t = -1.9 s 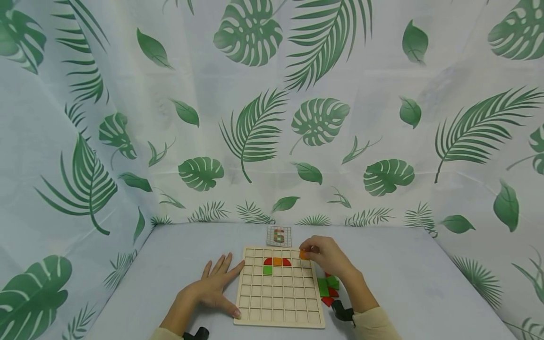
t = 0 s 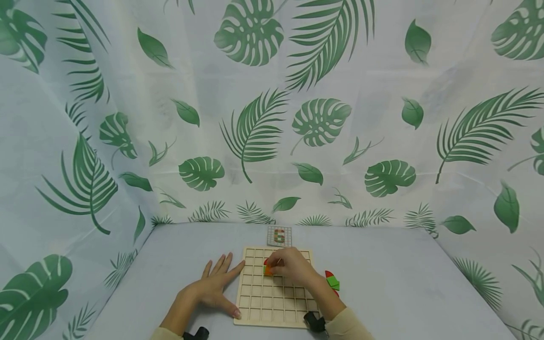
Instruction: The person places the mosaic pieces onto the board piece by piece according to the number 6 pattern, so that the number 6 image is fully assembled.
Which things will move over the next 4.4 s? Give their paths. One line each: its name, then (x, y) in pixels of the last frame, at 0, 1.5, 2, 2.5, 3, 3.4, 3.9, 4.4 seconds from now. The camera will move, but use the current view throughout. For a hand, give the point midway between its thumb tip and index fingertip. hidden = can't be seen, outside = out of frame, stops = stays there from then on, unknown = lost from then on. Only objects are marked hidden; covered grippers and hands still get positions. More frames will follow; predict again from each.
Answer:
right hand: (277, 268) (276, 279) (277, 277) (288, 264) (302, 261) (315, 262) (329, 266) (335, 272)

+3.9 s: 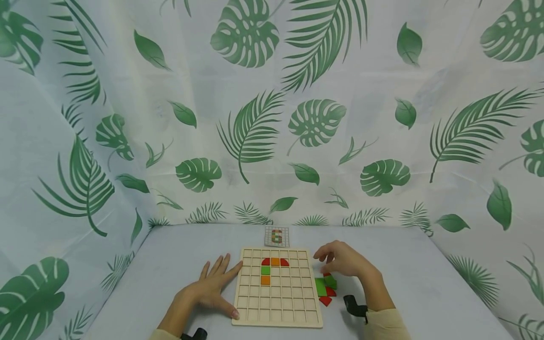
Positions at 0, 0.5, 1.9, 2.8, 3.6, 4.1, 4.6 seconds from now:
green square tile: (329, 280) (329, 280) (329, 280) (314, 262) (286, 259) (276, 268) (275, 276)
right hand: (326, 265) (332, 271) (337, 282) (320, 261) (294, 255) (285, 265) (284, 273)

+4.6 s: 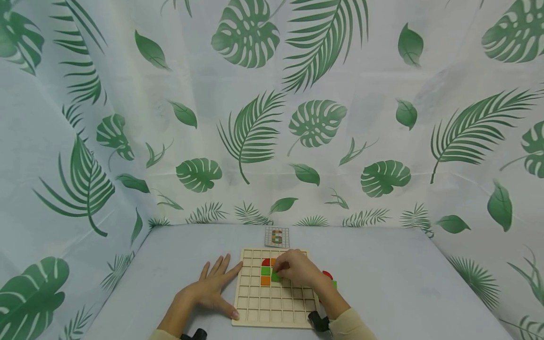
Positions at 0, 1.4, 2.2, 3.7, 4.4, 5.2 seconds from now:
red quarter-circle tile: (327, 275) (327, 275) (327, 275) (301, 263) (290, 271) (286, 279)
right hand: (284, 273) (307, 260) (328, 266) (309, 260) (296, 268) (293, 276)

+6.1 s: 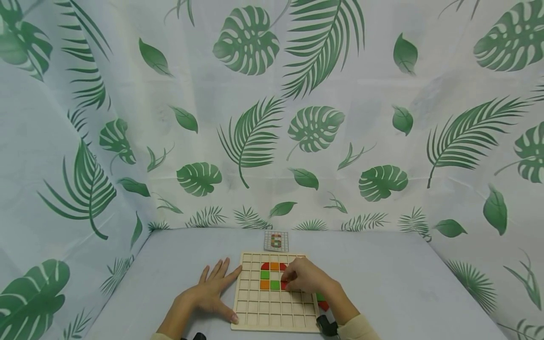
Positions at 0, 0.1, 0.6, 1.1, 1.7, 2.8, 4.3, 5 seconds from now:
green square tile: (318, 286) (318, 286) (318, 286) (318, 286) (319, 285) (316, 274) (271, 280) (265, 287)
right hand: (291, 285) (291, 285) (308, 272) (322, 275) (326, 284) (321, 273) (280, 277) (274, 284)

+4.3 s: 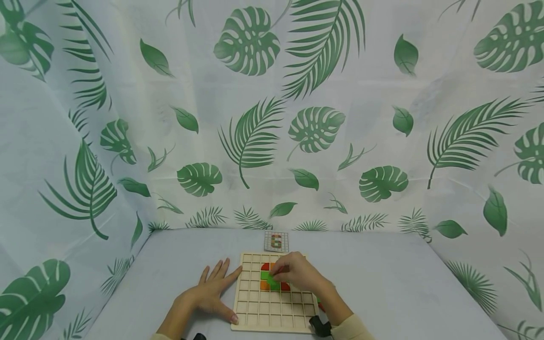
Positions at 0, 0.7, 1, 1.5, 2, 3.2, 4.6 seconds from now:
green square tile: (271, 280) (265, 287) (265, 291) (264, 294) stops
right hand: (280, 277) (275, 284) (274, 287) (273, 290) (273, 294) (311, 272) (342, 286)

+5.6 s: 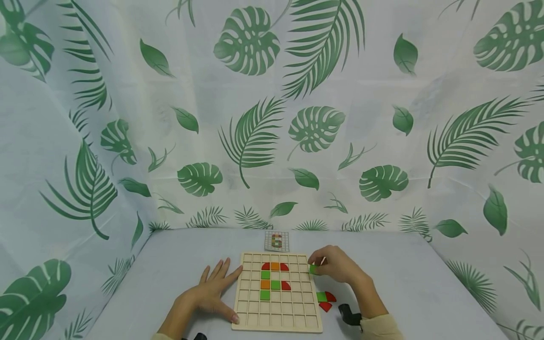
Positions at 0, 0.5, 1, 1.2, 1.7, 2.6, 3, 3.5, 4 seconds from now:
green square tile: (314, 269) (299, 273) (290, 281) (287, 287) (287, 291) (287, 296) stops
right hand: (320, 268) (305, 271) (297, 280) (294, 284) (294, 289) (296, 295) (296, 296) (297, 290) (311, 282)

